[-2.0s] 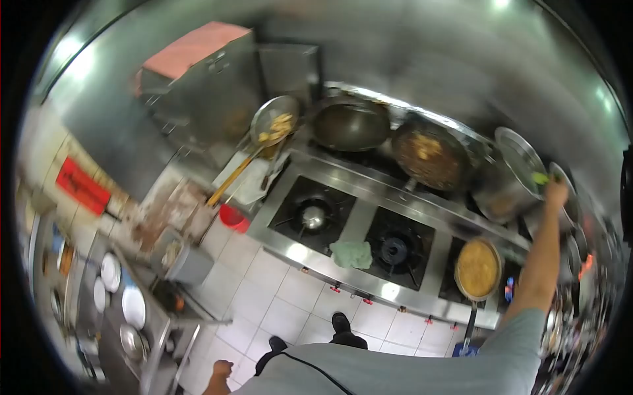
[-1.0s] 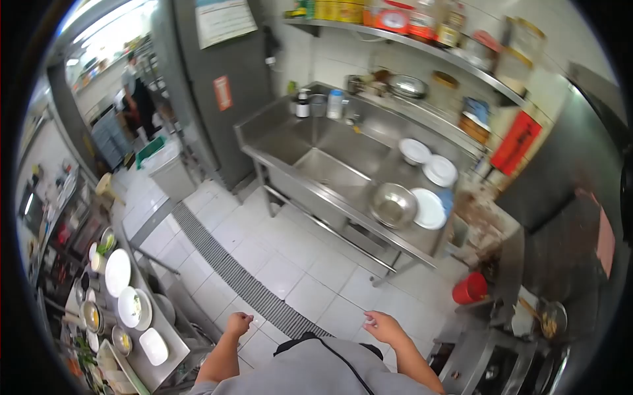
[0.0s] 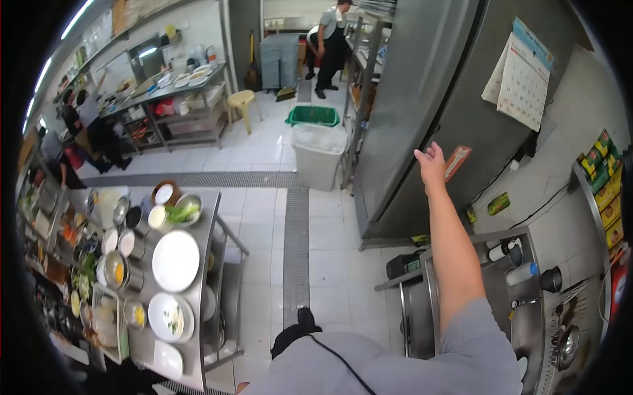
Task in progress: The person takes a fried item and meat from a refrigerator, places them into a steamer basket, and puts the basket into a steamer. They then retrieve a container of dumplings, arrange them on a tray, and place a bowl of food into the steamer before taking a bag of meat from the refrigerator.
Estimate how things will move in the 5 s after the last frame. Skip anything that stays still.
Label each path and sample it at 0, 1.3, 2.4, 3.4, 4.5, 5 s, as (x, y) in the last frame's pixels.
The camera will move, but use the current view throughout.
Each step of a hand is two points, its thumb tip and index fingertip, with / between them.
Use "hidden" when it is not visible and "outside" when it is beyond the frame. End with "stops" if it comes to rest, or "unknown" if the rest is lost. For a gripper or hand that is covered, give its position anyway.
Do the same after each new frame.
wrapped golden fried item: hidden (447, 19) (441, 17) (385, 120) hidden hidden
left hand: (256, 380)/(255, 384) (299, 152)/(289, 157) (420, 18)/(418, 6) (412, 71)/(420, 66) (336, 176)/(340, 183) (396, 113)/(404, 114)
right hand: (417, 148)/(432, 141) (420, 69)/(436, 67) (433, 17)/(444, 18) (382, 117)/(389, 125) (157, 195)/(147, 197) (317, 220)/(325, 225)

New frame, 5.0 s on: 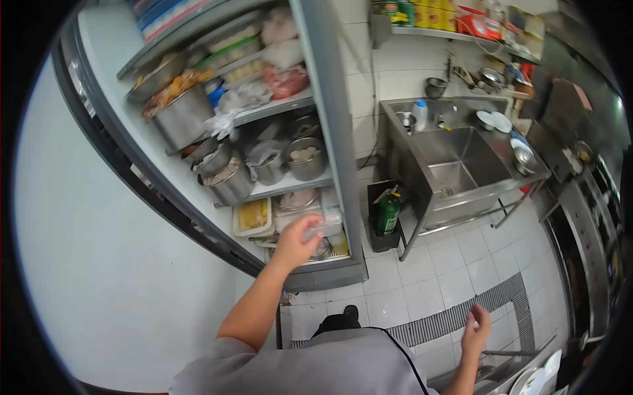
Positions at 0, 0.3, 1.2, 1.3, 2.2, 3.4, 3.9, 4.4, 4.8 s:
handful of cooked meat: hidden hidden (266, 136) (266, 136) (265, 133) (313, 164) hidden hidden hidden
left hand: (322, 232)/(322, 219) (270, 149)/(261, 135) (271, 168)/(268, 163) (271, 170)/(268, 165) (264, 176)/(263, 172) (269, 128)/(265, 121) unknown
right hand: (470, 315)/(475, 305) (368, 245)/(365, 235) (286, 144)/(278, 121) (285, 145)/(276, 122) (283, 140)/(282, 122) (318, 163)/(322, 149) unknown

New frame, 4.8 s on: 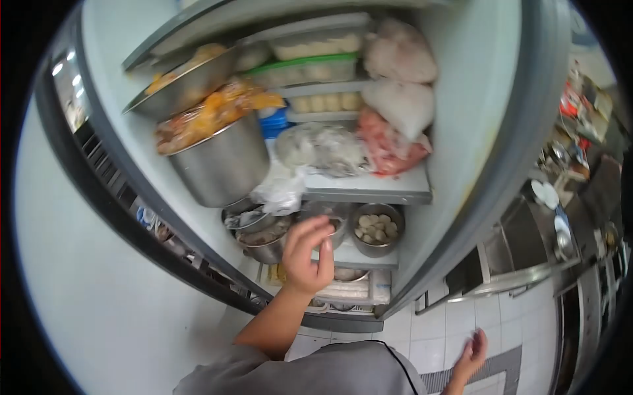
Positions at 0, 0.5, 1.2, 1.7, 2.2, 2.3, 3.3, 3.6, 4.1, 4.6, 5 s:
clear plastic dumpling container: (315, 43) (295, 50) (283, 78) hidden hidden hidden outside outside hidden hidden hidden
clear plastic container lid: (313, 28) (293, 37) (283, 48) hidden hidden hidden outside hidden hidden hidden hidden
left hand: (324, 235)/(324, 223) (252, 285)/(243, 273) (225, 187)/(167, 152) (223, 215)/(181, 180) (234, 288)/(204, 227) (256, 309)/(235, 244) (421, 372)/(451, 353) outside unknown
right hand: (469, 345)/(481, 335) (318, 43)/(341, 13) (334, 62)/(371, 34) unknown

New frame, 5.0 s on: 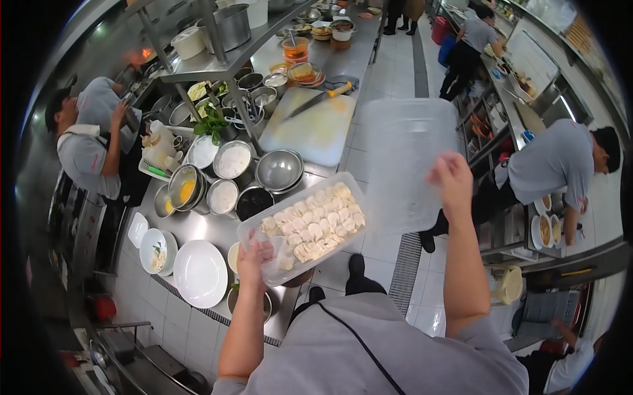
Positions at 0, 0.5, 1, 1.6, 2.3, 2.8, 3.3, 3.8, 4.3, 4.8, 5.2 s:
clear plastic dumpling container: (303, 229) (334, 152) (327, 121) stops
clear plastic container lid: (410, 165) (343, 154) (333, 132) (336, 119) hidden hidden hidden hidden hidden hidden hidden
handful of dumplings: hidden hidden hidden (326, 128) (326, 128) (327, 131) (326, 136) (323, 138) (306, 143) (301, 131) (278, 236)
left hand: (256, 237)/(254, 228) (300, 160)/(294, 163) (317, 133)/(298, 121) (317, 134)/(311, 139) (326, 134)/(315, 141) (320, 130)/(312, 137) (314, 134)/(303, 137) (320, 137)/(310, 137) (311, 130)/(299, 135) (295, 121)/(287, 122) (260, 238)/(257, 227)
right hand: (435, 162)/(435, 158) (372, 130)/(367, 134) (349, 120)/(354, 125) (339, 133)/(332, 124) (337, 134)/(329, 125) (338, 133)/(329, 123) (338, 132)/(329, 123) (337, 132)/(328, 122) (326, 133)/(314, 130) (296, 119)/(290, 128) (293, 184)/(267, 184)

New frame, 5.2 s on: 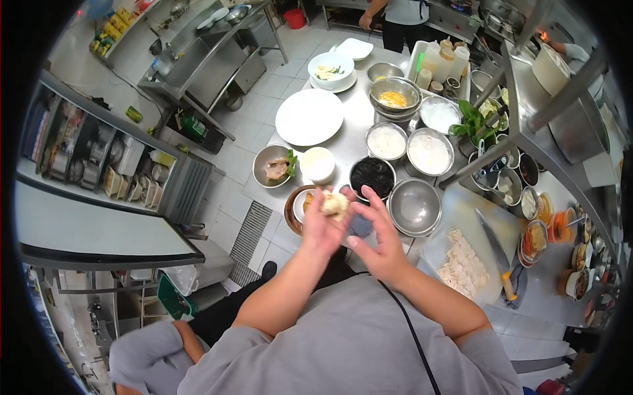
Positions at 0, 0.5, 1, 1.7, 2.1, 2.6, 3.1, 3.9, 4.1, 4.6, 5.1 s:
refrigerator door: (99, 227) (99, 227) (99, 227) (99, 227) (99, 227) (99, 227) (99, 227) (57, 251) (62, 257) (66, 238) (102, 168)
clear plastic dumpling container: (460, 263) (460, 269) (454, 276) (525, 309) (460, 235) (258, 202) (141, 222) (52, 137) (52, 133) (48, 143) hidden
clear plastic container lid: hidden hidden (451, 276) (490, 250) (475, 240) (226, 207) (123, 227) (49, 136) (50, 132) (46, 142) hidden
handful of dumplings: (334, 204) (278, 160) (276, 167) stops
left hand: (318, 187)/(331, 185) (290, 153)/(285, 143) (422, 259)/(425, 244) (423, 237)/(424, 230) (398, 225)/(399, 219) (205, 223)/(204, 205) (106, 256)/(99, 249) (97, 264)/(90, 278) (98, 266)/(95, 280) (98, 269)/(96, 269) (121, 174)/(112, 158)
right hand: (356, 235)/(358, 202) (495, 284)/(507, 283) (488, 303)/(488, 303) (531, 341)/(534, 331) (499, 263)/(505, 249) (329, 205)/(329, 175) (168, 200)/(170, 199) (55, 125)/(60, 118) (54, 127)/(58, 117) (84, 163)/(85, 161) (186, 169)/(192, 159)

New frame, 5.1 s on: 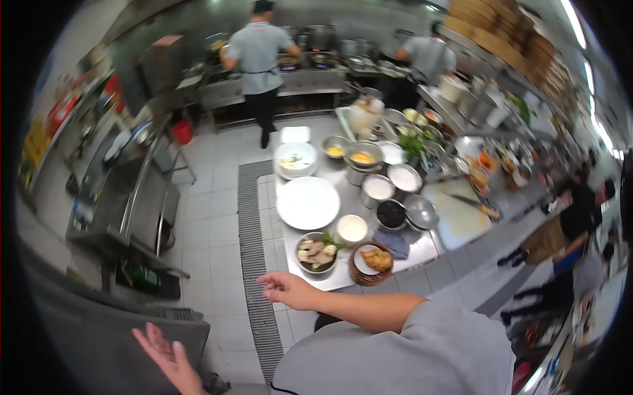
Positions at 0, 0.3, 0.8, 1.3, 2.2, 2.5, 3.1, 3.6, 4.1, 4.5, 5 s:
refrigerator door: (114, 351) (135, 337) (135, 337) hidden hidden hidden hidden hidden hidden hidden hidden
wrapped golden fried item: (377, 260) (377, 260) (384, 260) (374, 261) (401, 215) (440, 211) (474, 216) (479, 215) (479, 218) (480, 221) (480, 213)
bamboo steamer basket: (371, 264) (371, 264) (374, 261) (367, 264) (437, 211) (468, 215) (475, 208) stops
small white plate: (370, 260) (370, 260) (369, 260) (368, 261) (439, 215) (468, 218) (480, 206) stops
left hand: (179, 344)/(141, 329) (292, 311)/(273, 284) (387, 266)/(391, 245) (377, 261)/(374, 252) (409, 199)/(406, 196) (449, 198)/(448, 196) (478, 210)/(476, 211) (487, 209)/(484, 208) (489, 216)/(486, 207) (493, 216)/(490, 213) (490, 209)/(487, 208)
right hand: (268, 291)/(260, 280) (358, 266)/(352, 254) (405, 266)/(403, 253) (388, 263)/(392, 246) (453, 208)/(450, 194) (479, 216)/(478, 208) (489, 211)/(487, 206) (491, 204)/(488, 204) (489, 203)/(488, 208) (487, 201)/(485, 204) (492, 195)/(489, 198)

